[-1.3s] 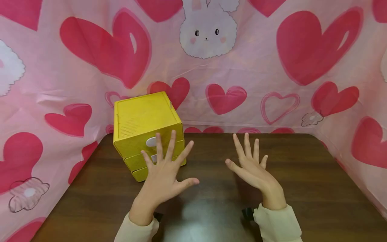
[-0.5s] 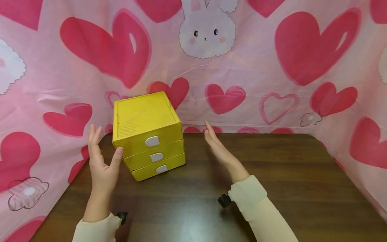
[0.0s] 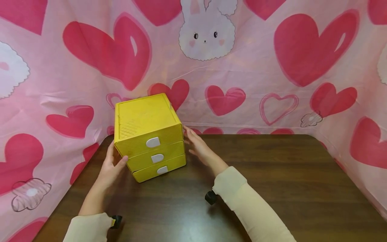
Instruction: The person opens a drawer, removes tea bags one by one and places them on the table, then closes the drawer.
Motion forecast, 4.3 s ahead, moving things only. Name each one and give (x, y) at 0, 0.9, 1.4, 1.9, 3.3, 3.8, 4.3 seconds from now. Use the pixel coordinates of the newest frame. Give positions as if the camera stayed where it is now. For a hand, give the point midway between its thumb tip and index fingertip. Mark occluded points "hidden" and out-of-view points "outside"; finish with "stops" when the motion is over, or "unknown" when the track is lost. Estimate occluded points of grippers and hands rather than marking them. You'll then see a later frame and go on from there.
yellow three-drawer cabinet: (149, 134) (150, 135) (158, 137) (175, 140) (211, 136) (212, 136) (211, 133)
yellow drawer with white handle: (151, 143) (152, 143) (160, 145) (177, 148) (214, 144) stops
left hand: (121, 146) (133, 152) (141, 153) (156, 152) (189, 141) (183, 139) (182, 127)
right hand: (184, 128) (178, 135) (187, 138) (204, 143) (241, 145) (248, 139) (233, 141)

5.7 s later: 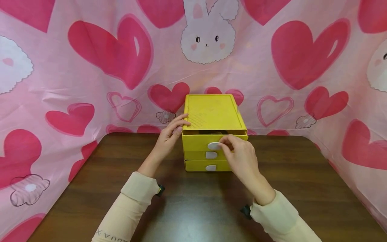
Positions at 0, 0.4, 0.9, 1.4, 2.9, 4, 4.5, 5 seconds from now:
yellow drawer with white handle: (215, 144) (217, 148) (218, 154) (218, 158) stops
black tea bag packet: hidden (218, 148) (218, 148) (218, 148) (216, 155) (199, 157) (205, 153) (219, 150)
right hand: (220, 145) (223, 158) (226, 171) (226, 179) (220, 149) (207, 150) (215, 149) (222, 146)

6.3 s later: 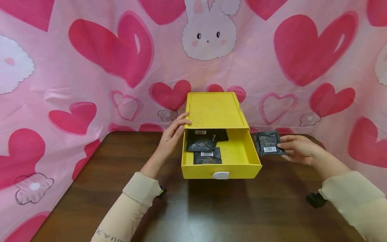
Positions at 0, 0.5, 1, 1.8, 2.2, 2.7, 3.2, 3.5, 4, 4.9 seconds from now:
black tea bag packet: (268, 143) (267, 162) (267, 168) stops
black tea bag packet: (207, 157) (207, 157) (207, 157) (207, 157) (207, 157) (207, 157) (201, 157) (201, 157) (201, 161) (222, 154)
right hand: (278, 144) (273, 164) (281, 152) (214, 144) (213, 150) (213, 150) (206, 150) (205, 153) (207, 160) (223, 143)

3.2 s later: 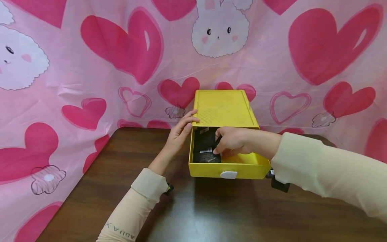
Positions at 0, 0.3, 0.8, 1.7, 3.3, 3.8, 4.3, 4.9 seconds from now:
black tea bag packet: (209, 156) (209, 156) (209, 161) (230, 154) hidden hidden (277, 167) (277, 167)
right hand: (214, 149) (212, 152) (215, 159) (232, 143) unknown

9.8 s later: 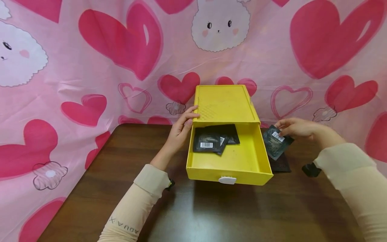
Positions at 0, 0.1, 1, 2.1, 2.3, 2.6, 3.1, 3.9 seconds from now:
black tea bag packet: (276, 142) (274, 147) (279, 162) stops
black tea bag packet: (207, 141) (207, 141) (207, 141) (207, 141) (207, 141) (206, 142) (205, 150) (206, 159)

